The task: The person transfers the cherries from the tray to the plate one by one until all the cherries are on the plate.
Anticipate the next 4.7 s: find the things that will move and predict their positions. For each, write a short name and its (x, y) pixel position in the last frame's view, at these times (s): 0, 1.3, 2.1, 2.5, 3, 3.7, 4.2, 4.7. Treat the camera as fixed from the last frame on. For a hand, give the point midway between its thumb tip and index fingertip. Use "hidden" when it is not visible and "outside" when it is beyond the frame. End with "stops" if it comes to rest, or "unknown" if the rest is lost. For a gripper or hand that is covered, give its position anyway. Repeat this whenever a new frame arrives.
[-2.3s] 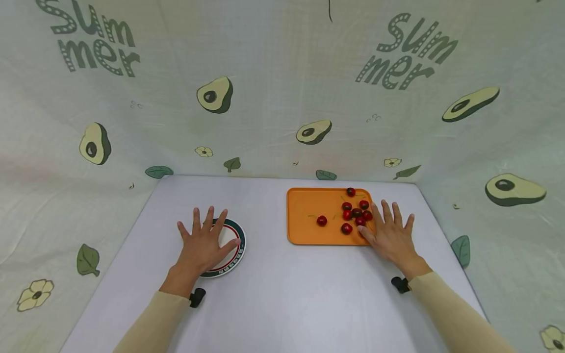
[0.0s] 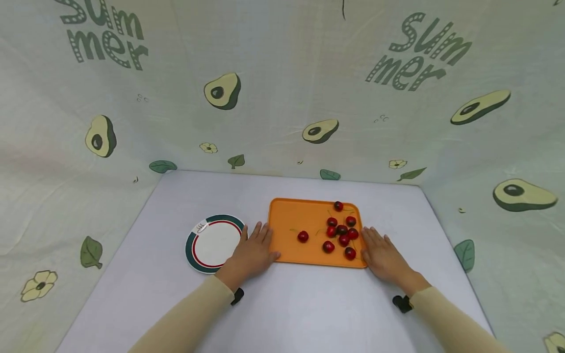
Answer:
orange tray: (317, 232) (309, 241) stops
left hand: (276, 244) (265, 253) (203, 231) (189, 230) (196, 233) stops
right hand: (367, 243) (359, 249) (359, 249) (359, 248) (359, 247) (358, 246) (364, 239) (364, 258)

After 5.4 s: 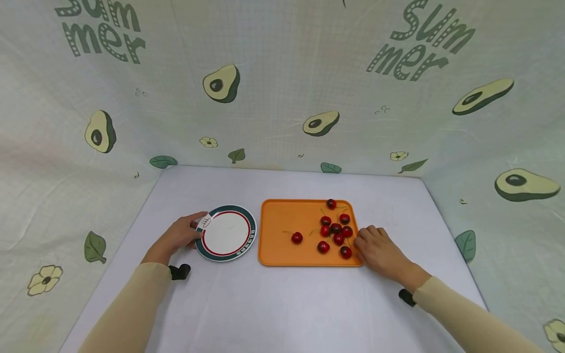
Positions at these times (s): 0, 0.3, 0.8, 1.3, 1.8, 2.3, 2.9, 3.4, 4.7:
red cherry: (345, 252) (345, 252) (346, 254) (344, 254) (341, 245) (334, 238) (325, 231) (308, 224) (245, 220)
right hand: (360, 253) (361, 253) (363, 254) (362, 248) (354, 238) (347, 233) (335, 226) (319, 219) (251, 213)

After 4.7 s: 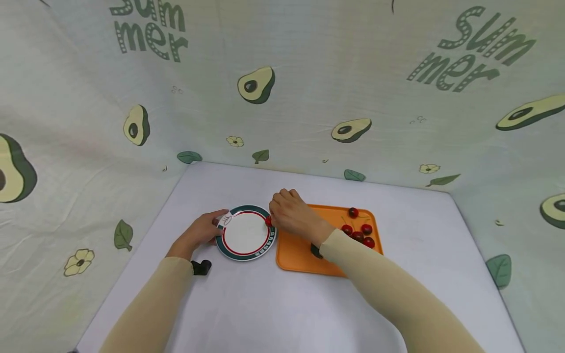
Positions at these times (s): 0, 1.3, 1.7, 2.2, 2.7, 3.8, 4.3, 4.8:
red cherry: (268, 222) (247, 227) (244, 227) (253, 231) stops
right hand: (276, 215) (251, 221) (247, 220) (249, 219) (262, 217) (324, 223) (364, 233) (379, 246)

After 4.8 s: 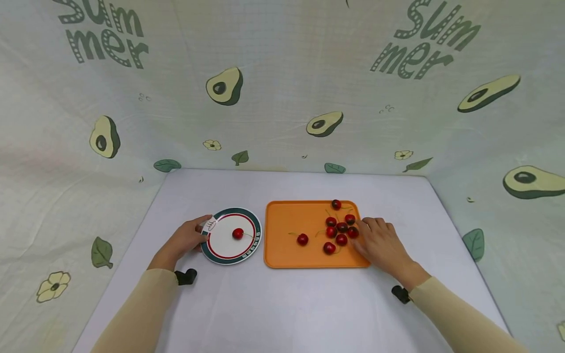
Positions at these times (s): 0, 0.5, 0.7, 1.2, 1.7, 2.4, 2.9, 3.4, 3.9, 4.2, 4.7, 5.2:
red cherry: (353, 232) (353, 232) (353, 232) (353, 232) (353, 232) (351, 231) (350, 229) (344, 225) (331, 218) (316, 216) (290, 215) (270, 215)
right hand: (360, 235) (364, 248) (365, 247) (366, 239) (362, 237) (357, 234) (356, 232) (352, 227) (337, 220) (323, 219) (296, 219) (274, 218)

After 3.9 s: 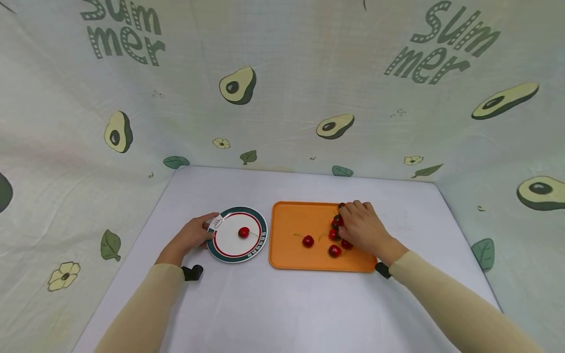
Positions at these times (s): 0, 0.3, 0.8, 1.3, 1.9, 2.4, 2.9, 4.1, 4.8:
red cherry: (338, 221) (323, 218) (297, 216) (277, 216) (257, 219) (247, 222) (239, 225) stops
right hand: (344, 223) (330, 221) (303, 220) (282, 218) (260, 221) (251, 224) (241, 227) (261, 222) (326, 218)

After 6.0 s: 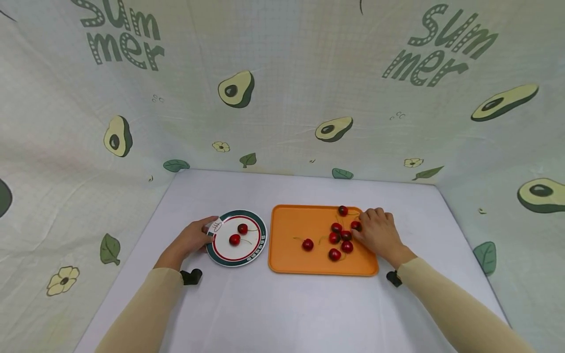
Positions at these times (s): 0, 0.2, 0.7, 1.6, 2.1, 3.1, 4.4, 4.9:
red cherry: (356, 226) (356, 226) (356, 226) (356, 226) (357, 228) (360, 233) (346, 220) (330, 215)
right hand: (362, 227) (362, 228) (363, 228) (363, 231) (366, 220) (363, 225) (356, 216) (338, 212)

